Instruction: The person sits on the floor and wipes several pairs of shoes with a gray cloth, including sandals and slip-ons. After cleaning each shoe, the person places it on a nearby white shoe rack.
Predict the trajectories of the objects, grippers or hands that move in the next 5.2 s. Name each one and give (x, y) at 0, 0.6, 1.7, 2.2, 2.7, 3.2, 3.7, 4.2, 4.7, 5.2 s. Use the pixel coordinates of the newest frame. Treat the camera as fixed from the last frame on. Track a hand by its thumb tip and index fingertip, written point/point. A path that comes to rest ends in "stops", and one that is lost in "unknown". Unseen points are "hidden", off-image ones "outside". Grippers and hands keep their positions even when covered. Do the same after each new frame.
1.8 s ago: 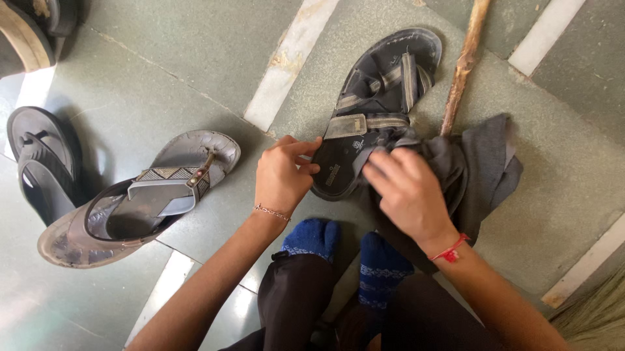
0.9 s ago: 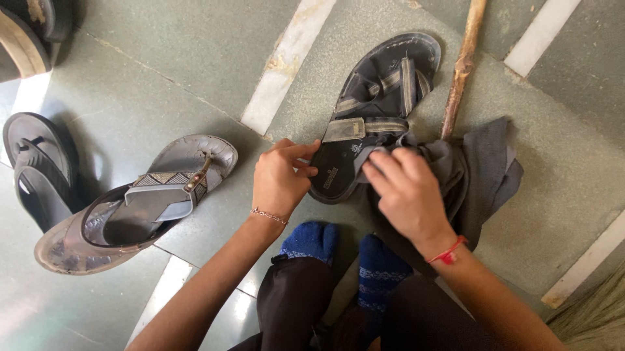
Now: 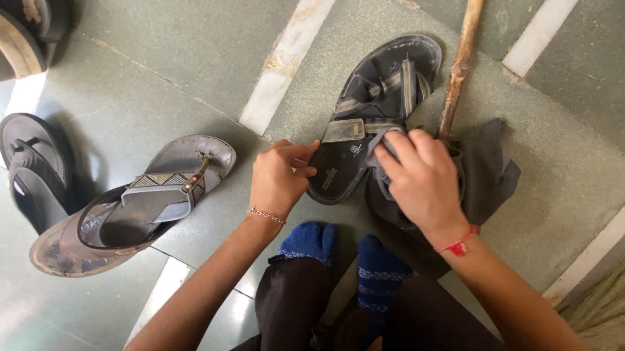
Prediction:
black sandal with gray straps: (375, 111) (383, 115) (376, 110) (372, 116) (368, 124) (375, 125) (400, 95) hidden hidden hidden
gray cloth on a wooden stick: (463, 187) (464, 192) (453, 194) (480, 174) (485, 206) stops
left hand: (310, 170)/(318, 143) (309, 170)/(322, 142) (305, 169)/(318, 149) (313, 173)/(315, 160) (327, 184)/(322, 168) (342, 191)/(347, 180) (356, 191)/(364, 162) unknown
right hand: (390, 163)/(381, 147) (364, 176)/(349, 155) (338, 209)/(324, 191) (418, 184)/(410, 176) (362, 195)/(383, 171) (384, 200)/(395, 169) (397, 207)/(409, 158) unknown

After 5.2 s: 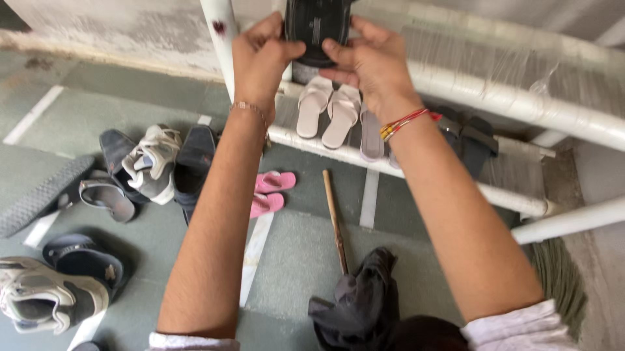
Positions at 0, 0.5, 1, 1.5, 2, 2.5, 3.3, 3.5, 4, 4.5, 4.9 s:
black sandal with gray straps: (317, 27) outside outside (312, 1) outside outside outside outside outside outside (278, 39)
left hand: (296, 50)/(295, 33) (289, 52)/(275, 15) (291, 49)/(276, 16) (290, 50)/(276, 24) (281, 31)/(276, 18) (295, 41)/(278, 7) (292, 42)/(276, 5) (291, 46)/(276, 8) (292, 49)/(277, 13) (265, 118)/(263, 68) (182, 251)/(172, 211)
right hand: (328, 46)/(337, 19) (317, 36)/(330, 19) (315, 35)/(334, 15) (311, 35)/(328, 20) (303, 28)/(318, 2) (304, 34)/outside (304, 32)/(305, 7) (304, 33)/(304, 9) (303, 35)/(304, 7) (298, 66)/(294, 21) (301, 103)/(289, 57)

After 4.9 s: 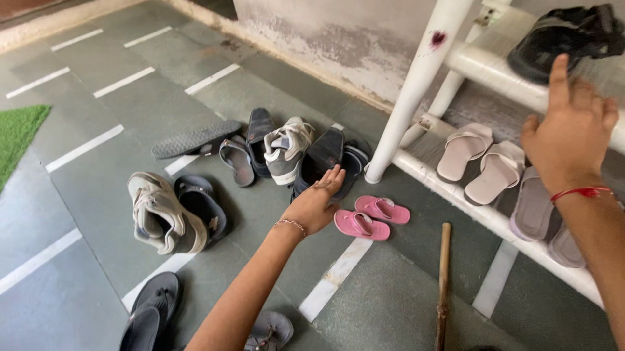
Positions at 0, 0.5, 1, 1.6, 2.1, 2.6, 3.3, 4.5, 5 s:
black sandal with gray straps: (326, 184) (326, 184) (326, 184) (326, 184) (334, 178) (341, 175) (338, 170) (410, 335) (417, 332)
left hand: (334, 208)/(342, 169) (290, 258)/(294, 221) (229, 307)/(229, 269) (296, 266)/(303, 236) (334, 211)/(345, 188) (338, 190)/(339, 168) (346, 200)/(329, 174) outside/(378, 321) (381, 319)/(407, 292)
right hand: (534, 122)/(570, 66) (399, 148)/(398, 107) (260, 258)/(239, 236) (341, 215)/(332, 197) (366, 197)/(354, 187) (342, 182)/(334, 165) (344, 178)/(339, 160) outside outside

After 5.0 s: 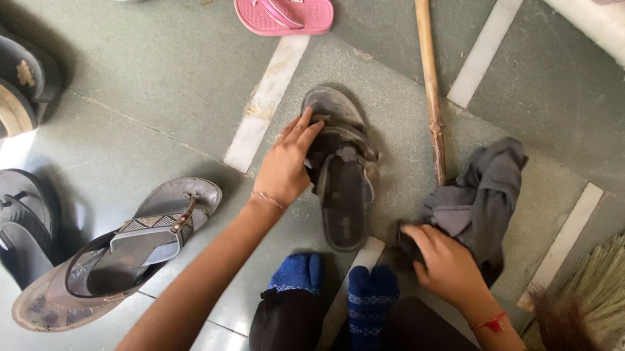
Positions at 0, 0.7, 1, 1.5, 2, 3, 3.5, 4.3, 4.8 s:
black sandal with gray straps: (342, 166) (350, 168) (354, 165) (361, 168) (358, 170) (357, 181) (359, 184) (359, 175) (365, 166)
gray cloth on a wooden stick: (474, 205) (453, 201) (456, 201) (455, 204) (455, 205) (455, 182) (445, 128) (465, 88) (483, 100)
left hand: (299, 167)/(320, 125) (338, 206)/(328, 164) (329, 204)/(335, 177) (322, 201)/(339, 179) (327, 200)/(335, 175) (325, 223)/(343, 206) (327, 226)/(344, 212) (324, 220)/(333, 212) (363, 233)/(381, 205)
right hand: (417, 259)/(408, 221) (362, 254)/(346, 231) (361, 226)/(347, 206) (351, 255)/(339, 238) (363, 239)/(351, 226) (390, 235)/(411, 191) (370, 149)/(353, 145) (399, 126)/(385, 119) (419, 146)/(410, 132)

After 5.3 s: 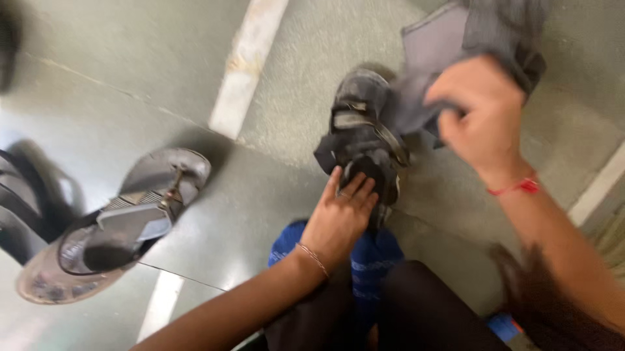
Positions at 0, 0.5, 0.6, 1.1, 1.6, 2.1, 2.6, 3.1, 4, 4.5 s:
black sandal with gray straps: (361, 144) (380, 166) (380, 166) (378, 163) (375, 186) stops
gray cloth on a wooden stick: (474, 54) (487, 80) (485, 81) (486, 70) (490, 68) (494, 58) (491, 59) (491, 56) (491, 67) (490, 58)
left hand: (359, 213)/(372, 189) (364, 196)/(384, 128) (362, 196)/(372, 110) (358, 197)/(354, 90) (351, 214)/(353, 111) (351, 211)/(350, 112) (352, 215)/(348, 115) (357, 213)/(342, 110) (356, 213)/(349, 109) (355, 210)/(351, 117)
right hand: (448, 104)/(426, 94) (409, 127)/(383, 99) (422, 131)/(389, 121) (420, 137)/(391, 125) (406, 149)/(370, 108) (416, 140)/(378, 115) (411, 135)/(375, 112) (394, 120)/(357, 97) (416, 162)/(395, 126) (379, 123)/(355, 116)

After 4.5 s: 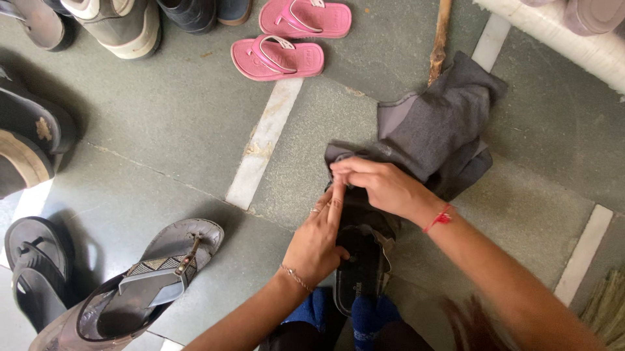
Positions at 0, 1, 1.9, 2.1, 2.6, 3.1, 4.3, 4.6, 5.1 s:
black sandal with gray straps: (363, 234) (361, 223) (365, 225) (378, 233) (361, 223) (355, 219) (358, 221) (350, 219) (338, 229)
gray cloth on a wooden stick: (437, 129) (433, 117) (451, 119) (466, 136) (450, 119) (440, 132) (430, 164) (427, 163) (422, 168)
left hand: (345, 256)/(335, 176) (342, 247)/(347, 208) (346, 250)/(350, 221) (360, 257)/(363, 240) (336, 248)/(354, 229) (339, 266)/(354, 251) (333, 275)/(344, 226) (351, 240)/(355, 229) (314, 214)/(316, 227)
right hand: (359, 180)/(339, 176) (370, 170)/(343, 170) (383, 188)/(357, 186) (408, 200)/(380, 194) (382, 192)/(355, 189) (378, 225)/(364, 220) (376, 269)/(362, 247) (356, 258)/(352, 236) (352, 247)/(326, 235)

